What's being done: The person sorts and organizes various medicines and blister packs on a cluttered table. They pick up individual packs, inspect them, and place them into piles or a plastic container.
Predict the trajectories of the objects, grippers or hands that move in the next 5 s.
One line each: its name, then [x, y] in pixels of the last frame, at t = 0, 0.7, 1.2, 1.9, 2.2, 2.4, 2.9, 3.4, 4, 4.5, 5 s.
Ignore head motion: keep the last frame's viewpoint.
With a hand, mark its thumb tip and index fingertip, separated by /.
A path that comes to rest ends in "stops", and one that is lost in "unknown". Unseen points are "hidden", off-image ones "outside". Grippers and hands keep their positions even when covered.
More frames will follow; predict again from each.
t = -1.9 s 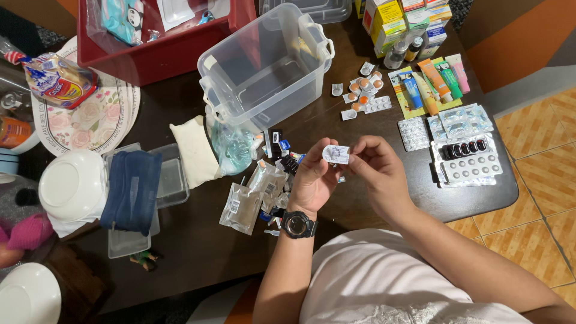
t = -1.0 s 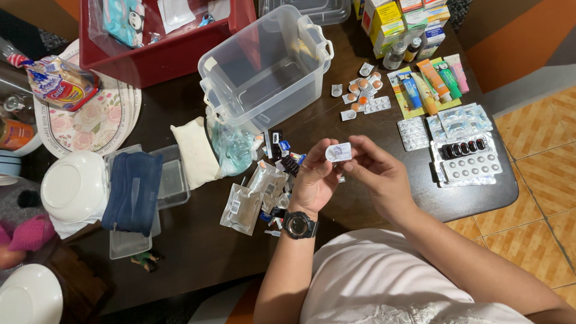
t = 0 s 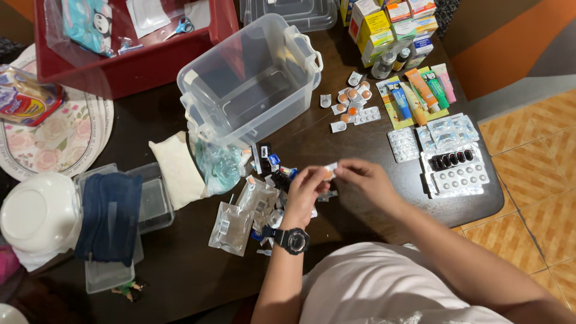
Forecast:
single orange tablet blister: [330, 168] [326, 93] stops
single dark capsule blister: hidden hidden hidden hidden [261, 174] [267, 164] [293, 154] [298, 152] [309, 153] [339, 161] [345, 166]
left hand: [320, 172]/[325, 172] [240, 181]/[239, 173] [241, 174]/[238, 164] [271, 180]/[267, 177] [273, 169]/[268, 167] [279, 165]/[276, 164] [288, 157]/[285, 157] [293, 155]/[290, 155] [303, 156]/[301, 156] [333, 166]/[334, 151] [333, 167]/[338, 153]
right hand: [341, 172]/[335, 168] [352, 146]/[350, 136] [350, 166]/[345, 160] [350, 165]/[345, 158] [351, 163]/[346, 157] [340, 137]/[338, 119] [304, 111]/[309, 89] [335, 94]/[338, 77] [335, 132]/[331, 113] [341, 174]/[341, 151] [348, 179]/[349, 157]

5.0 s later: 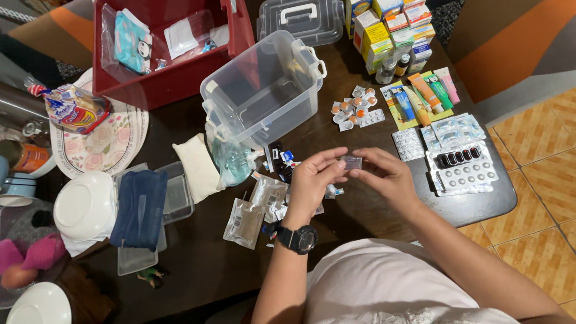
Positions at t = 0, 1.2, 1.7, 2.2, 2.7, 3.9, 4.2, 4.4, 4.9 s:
single dark capsule blister: [352, 163] [353, 160] [353, 161] [355, 161] [355, 164] [345, 173] [348, 172] stops
left hand: [340, 164]/[344, 151] [341, 165]/[346, 156] [340, 166]/[346, 158] [348, 171]/[346, 156] [360, 172]/[350, 152] [338, 176]/[343, 168] [341, 175]/[345, 169] stops

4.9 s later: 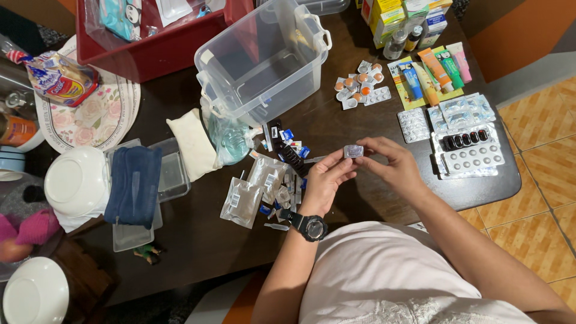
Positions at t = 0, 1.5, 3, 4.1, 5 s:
single dark capsule blister: [353, 151] [351, 151] [351, 145] [356, 150] [362, 159]
left hand: [347, 161]/[351, 150] [344, 160]/[346, 149] [347, 157]/[346, 142] [355, 165]/[349, 146] [358, 174]/[353, 152]
right hand: [360, 162]/[359, 143] [359, 162]/[359, 144] outside/[477, 312] [372, 179]/[378, 134] [374, 179]/[377, 148]

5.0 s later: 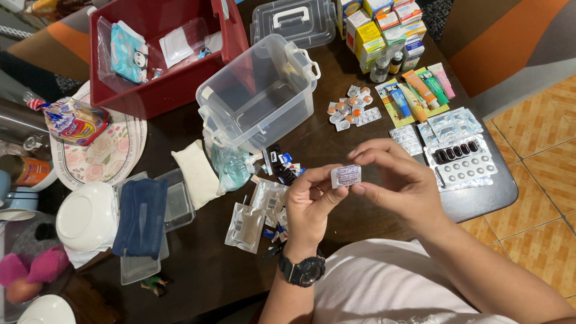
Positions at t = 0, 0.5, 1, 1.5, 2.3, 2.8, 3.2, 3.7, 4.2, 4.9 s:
single dark capsule blister: [346, 176] [344, 170] [347, 177] [342, 184] [338, 189] [334, 166] [385, 172] [452, 155] [458, 149] [457, 149]
left hand: [344, 190]/[338, 170] [338, 180]/[331, 161] [341, 188]/[333, 157] [331, 185]/[339, 166] [322, 199]/[351, 173] [339, 178]/[328, 157] [364, 194]/[358, 163] [340, 185]/[331, 163] [332, 183]/[324, 163] [321, 184]/[313, 165]
right hand: [358, 193]/[358, 164] [364, 168]/[347, 178] [367, 171]/[349, 183] [360, 191]/[345, 200] [345, 206]/[337, 204] [351, 183]/[342, 167] [391, 177]/[387, 174] [457, 153]/[457, 147] [464, 152]/[466, 141] [457, 158]/[453, 151]

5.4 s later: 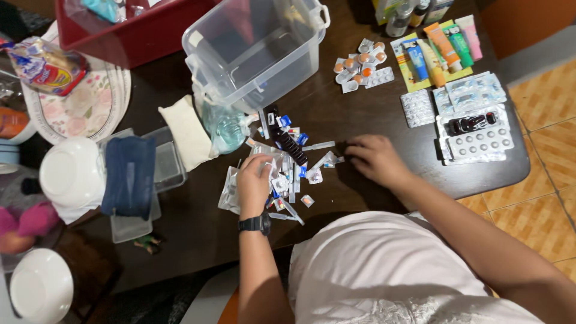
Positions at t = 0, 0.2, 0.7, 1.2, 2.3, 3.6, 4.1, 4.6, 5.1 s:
blister strip of dark capsules: [292, 148] [292, 148] [292, 148] [296, 150] [343, 136] [329, 149] stops
left hand: [268, 166]/[268, 157] [265, 172]/[266, 166] [286, 159]/[289, 155] [299, 139]/[270, 127] [320, 107]/[342, 84] [307, 113]/[333, 96] stops
right hand: [355, 163]/[349, 152] [348, 170]/[341, 157] [347, 172]/[341, 159] [347, 173]/[342, 160] [347, 159]/[353, 132] [336, 173]/[341, 140] [337, 177]/[339, 131] stops

